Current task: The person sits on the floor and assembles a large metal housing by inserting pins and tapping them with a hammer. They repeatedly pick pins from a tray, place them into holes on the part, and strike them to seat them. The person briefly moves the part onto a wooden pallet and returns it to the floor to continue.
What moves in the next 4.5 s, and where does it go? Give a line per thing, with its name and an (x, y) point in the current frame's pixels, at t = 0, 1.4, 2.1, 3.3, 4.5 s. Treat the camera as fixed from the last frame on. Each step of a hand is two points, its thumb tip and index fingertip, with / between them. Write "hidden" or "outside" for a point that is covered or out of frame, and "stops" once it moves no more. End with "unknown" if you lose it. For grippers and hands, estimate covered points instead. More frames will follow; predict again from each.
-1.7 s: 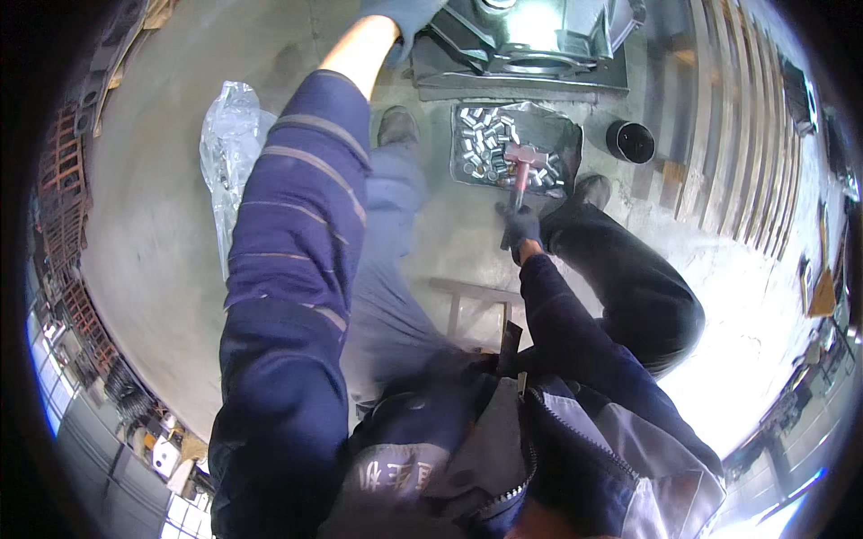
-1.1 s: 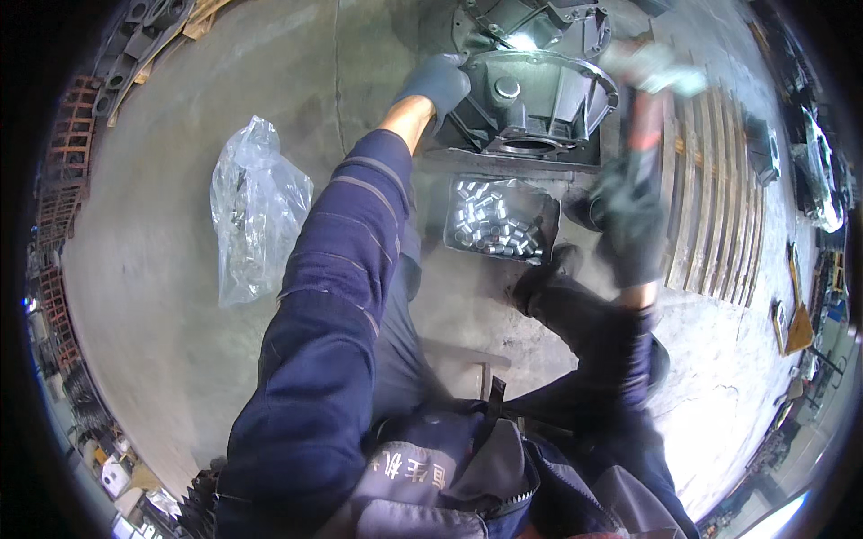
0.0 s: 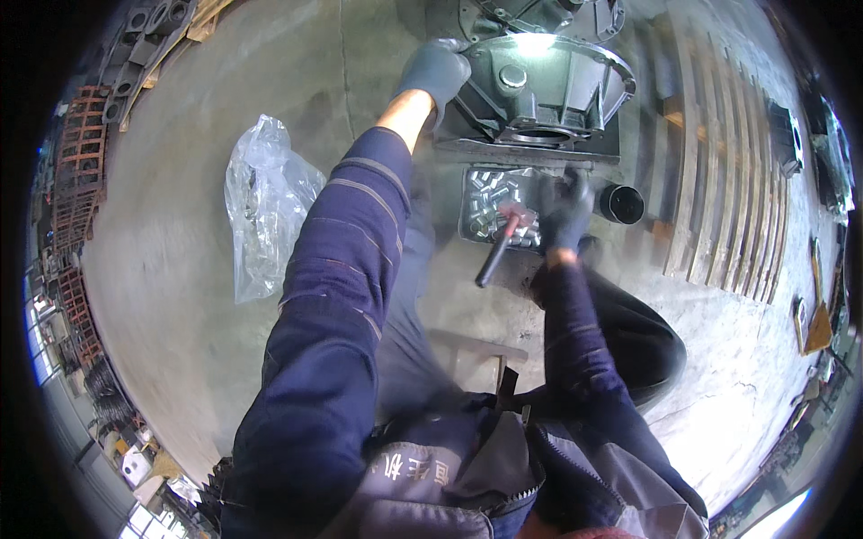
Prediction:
large cast metal housing: (542, 89) (575, 67) (576, 79) (552, 91) (552, 91)
small metal bushing with brass lining: hidden hidden hidden (544, 220) (635, 139)
left hand: (458, 61)/(463, 48) (548, 2)/(524, 4) (561, 18)/(535, 30) (458, 20)/(451, 25) (620, 125)/(628, 120)
right hand: (540, 178)/(561, 169) (583, 124)/(541, 119) (601, 126)/(560, 113) (546, 220)/(547, 215) (630, 159)/(646, 133)

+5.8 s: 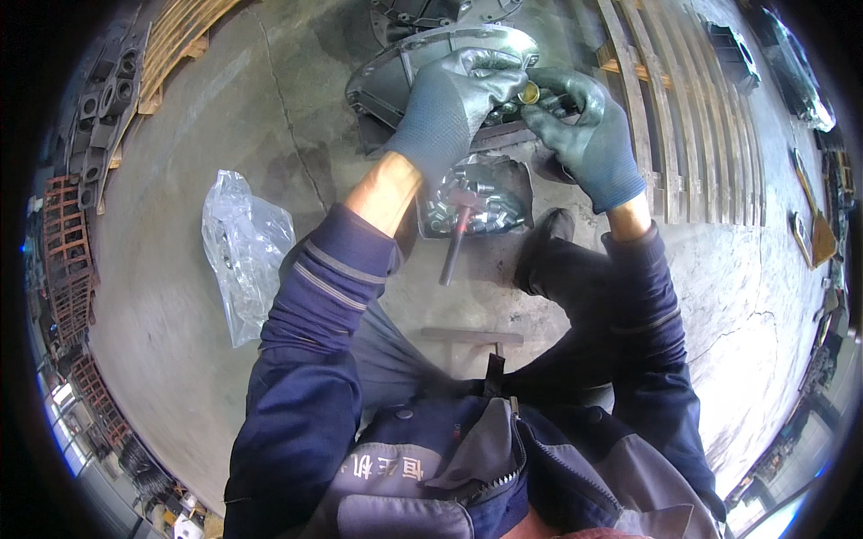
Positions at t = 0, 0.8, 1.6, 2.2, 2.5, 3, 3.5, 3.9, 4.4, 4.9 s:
small metal bushing with brass lining: (529, 93) (524, 84) (542, 89) (533, 94) (532, 93) (527, 104) (555, 107) (593, 161) (576, 162) (571, 163)
left hand: (515, 81)/(515, 64) (514, 95)/(531, 52) (523, 95)/(529, 81) (519, 95)/(524, 69) (515, 97)/(519, 66) (515, 108)/(532, 73) (511, 69)/(526, 45) (449, 28)/(417, 37) (430, 23)/(409, 39) unknown
right hand: (528, 118)/(534, 76) (529, 101)/(537, 68) (533, 108)/(549, 77) (532, 110)/(534, 74) (533, 110)/(533, 74) (529, 118)/(525, 89) (552, 121)/(556, 95) (585, 161)/(595, 155) (573, 163)/(578, 158) (573, 165)/(576, 164)

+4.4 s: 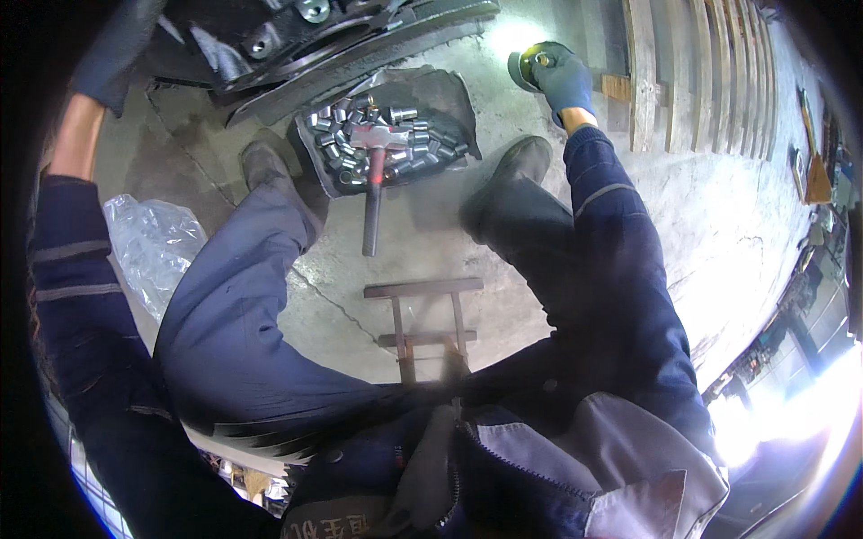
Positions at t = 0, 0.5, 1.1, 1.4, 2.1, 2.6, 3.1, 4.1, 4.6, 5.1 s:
hammer with red and black handle: (376, 172) (376, 172) (376, 172) (376, 172) (376, 172) (376, 172) (376, 172) (376, 172) (419, 168) outside
small metal bushing with brass lining: (542, 59) (534, 58) (560, 50) outside outside outside outside outside stops
right hand: (538, 62)/(545, 52) (537, 61)/(542, 59) (556, 49)/(565, 43) outside outside outside outside (384, 195)/(384, 198) (407, 187)/(407, 200) (526, 17)/(555, 3)

